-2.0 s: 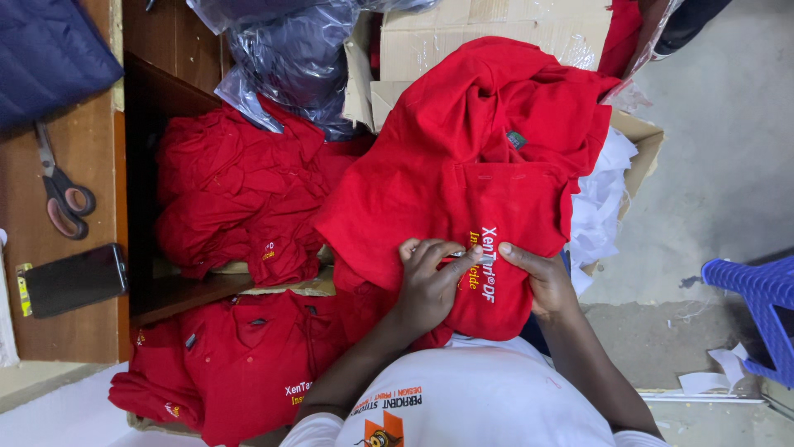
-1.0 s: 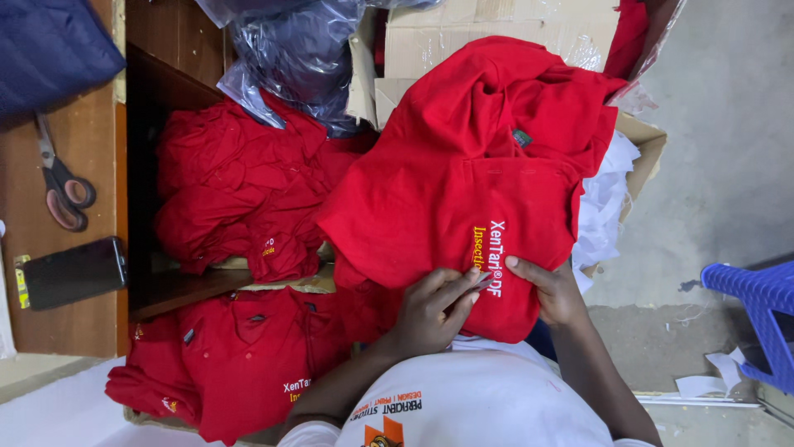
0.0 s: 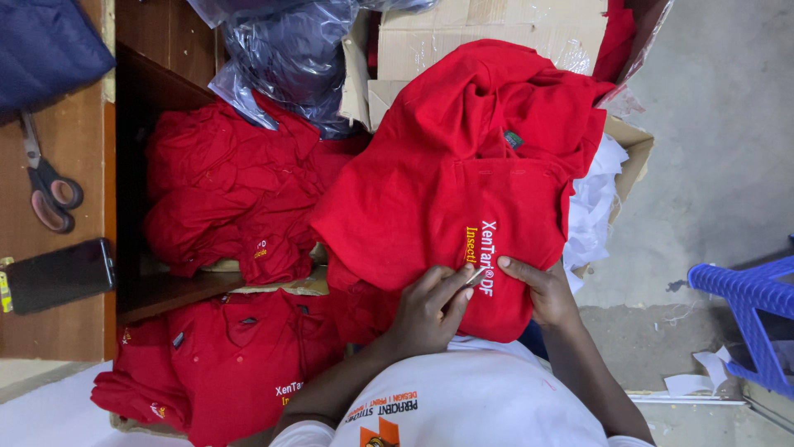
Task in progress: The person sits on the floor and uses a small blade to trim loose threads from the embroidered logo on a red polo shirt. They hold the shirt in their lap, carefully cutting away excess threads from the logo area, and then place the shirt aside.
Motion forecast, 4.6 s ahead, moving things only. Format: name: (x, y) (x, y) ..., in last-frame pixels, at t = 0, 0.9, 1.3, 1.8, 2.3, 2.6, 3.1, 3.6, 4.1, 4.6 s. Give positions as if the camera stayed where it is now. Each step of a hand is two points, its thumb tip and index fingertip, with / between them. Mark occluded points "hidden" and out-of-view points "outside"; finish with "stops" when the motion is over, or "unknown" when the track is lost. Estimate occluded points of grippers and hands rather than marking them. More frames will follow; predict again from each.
left hand: (471, 291)/(476, 270) (475, 292)/(482, 274) (466, 289)/(472, 267) (467, 290)/(475, 271) (464, 288)/(479, 273) (463, 286)/(480, 275) (467, 285)/(481, 275) (463, 283)/(478, 268) (462, 278)/(477, 263) (456, 374)/(474, 379)
right hand: (499, 260)/(510, 225) (498, 260)/(506, 228) (501, 261)/(508, 228) (505, 261)/(509, 229) (507, 260)/(511, 228) (506, 259)/(512, 225) (503, 258)/(508, 226) (499, 260)/(506, 227) (503, 270)/(504, 235) (519, 281)/(509, 246)

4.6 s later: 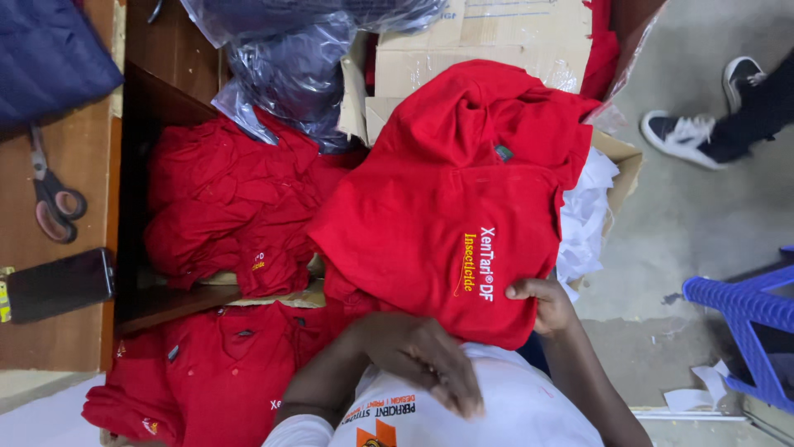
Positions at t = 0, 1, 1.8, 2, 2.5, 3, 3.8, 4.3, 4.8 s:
left hand: (445, 379)/(464, 385) (449, 272)/(462, 264) (423, 404)/(446, 414) (431, 395)/(447, 405) (461, 300)/(459, 263) (451, 303)/(457, 278) (451, 297)/(459, 275) stops
right hand: (509, 290)/(499, 256) (476, 283)/(480, 258) (495, 296)/(483, 255) (498, 299)/(485, 257) (506, 291)/(491, 257) (510, 290)/(496, 253) stops

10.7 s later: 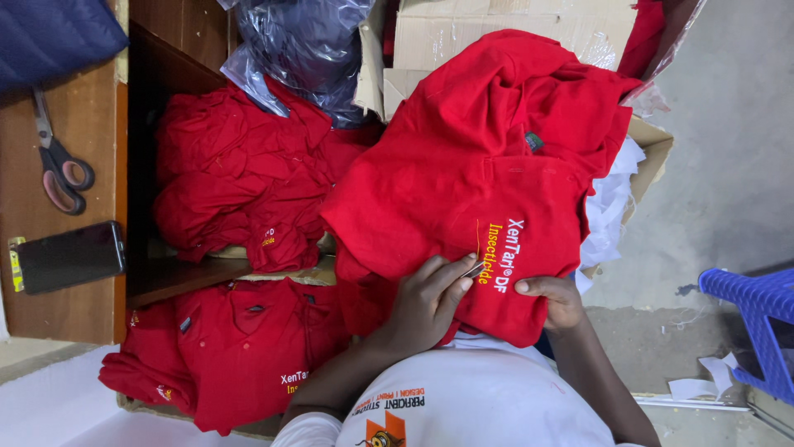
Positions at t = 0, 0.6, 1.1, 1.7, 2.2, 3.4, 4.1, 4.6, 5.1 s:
small metal thread snips: (473, 271) (474, 272) (473, 268) (473, 270) (472, 272) (470, 269) (471, 270) (458, 272) (443, 273)
left hand: (467, 281)/(477, 259) (472, 279)/(479, 259) (469, 278)/(472, 256) (470, 280)/(473, 255) (469, 281)/(475, 260) (465, 274)/(474, 264) (464, 274)/(473, 267) (465, 265)/(479, 250) (449, 273)/(463, 268)
right hand: (518, 285)/(511, 245) (516, 288)/(509, 247) (524, 286)/(515, 245) (522, 286)/(512, 245) (520, 288)/(513, 251) (520, 287)/(511, 253) (516, 292)/(509, 259) (506, 304)/(496, 268) (511, 288)/(497, 269)

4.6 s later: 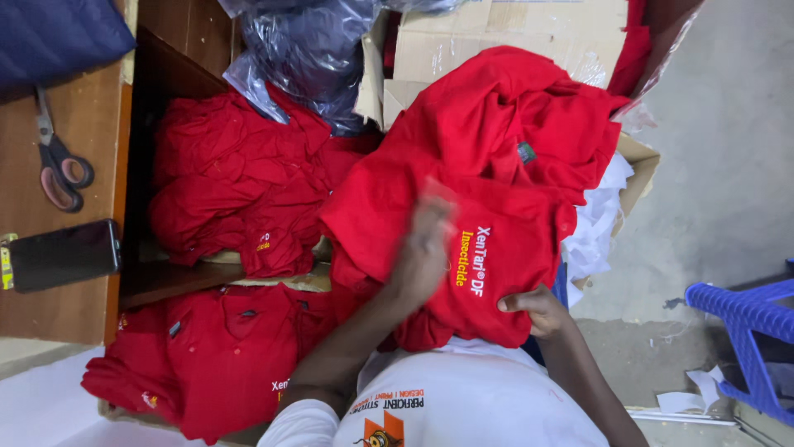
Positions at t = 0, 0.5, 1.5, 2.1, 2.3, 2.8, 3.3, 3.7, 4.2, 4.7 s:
small metal thread snips: (455, 277) (440, 278) (467, 270) (471, 273) (472, 271) (467, 270) (466, 270) (467, 274) (475, 275) (474, 269)
left hand: (462, 271)/(476, 256) (447, 277)/(459, 273) (464, 274)/(473, 260) (464, 285)/(473, 264) (466, 281)/(475, 259) (460, 276)/(469, 259) (461, 276)/(472, 263) (462, 281)/(470, 263) (466, 284)/(475, 264) (470, 278)/(480, 260)
right hand: (501, 312)/(491, 276) (505, 296)/(492, 278) (485, 279)/(497, 239) (485, 280)/(499, 241) (484, 280)/(497, 241) (490, 280)/(500, 240) (492, 285)/(499, 245) (491, 285)/(499, 244) stops

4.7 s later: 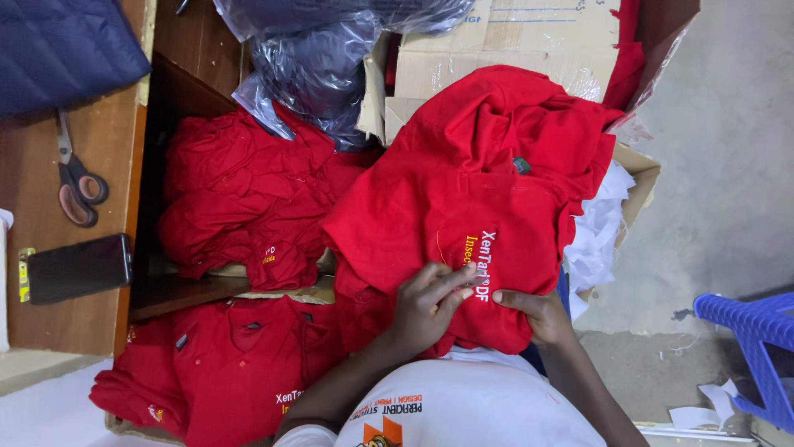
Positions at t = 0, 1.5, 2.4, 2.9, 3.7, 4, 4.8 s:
small metal thread snips: (473, 279) (470, 272) (467, 261) (455, 251) hidden hidden (46, 315)
left hand: (469, 288)/(478, 270) (465, 281)/(474, 265) (469, 269)/(477, 256) (454, 263)/(457, 240) (465, 351)/(494, 355) (454, 278)/(465, 287) (82, 314)/(55, 323)
right hand: (486, 298)/(496, 253) (483, 301)/(496, 256) (488, 299)/(499, 253) (499, 308)/(494, 262) (505, 303)/(494, 264) (508, 306)/(493, 281) (489, 284)/(495, 240)

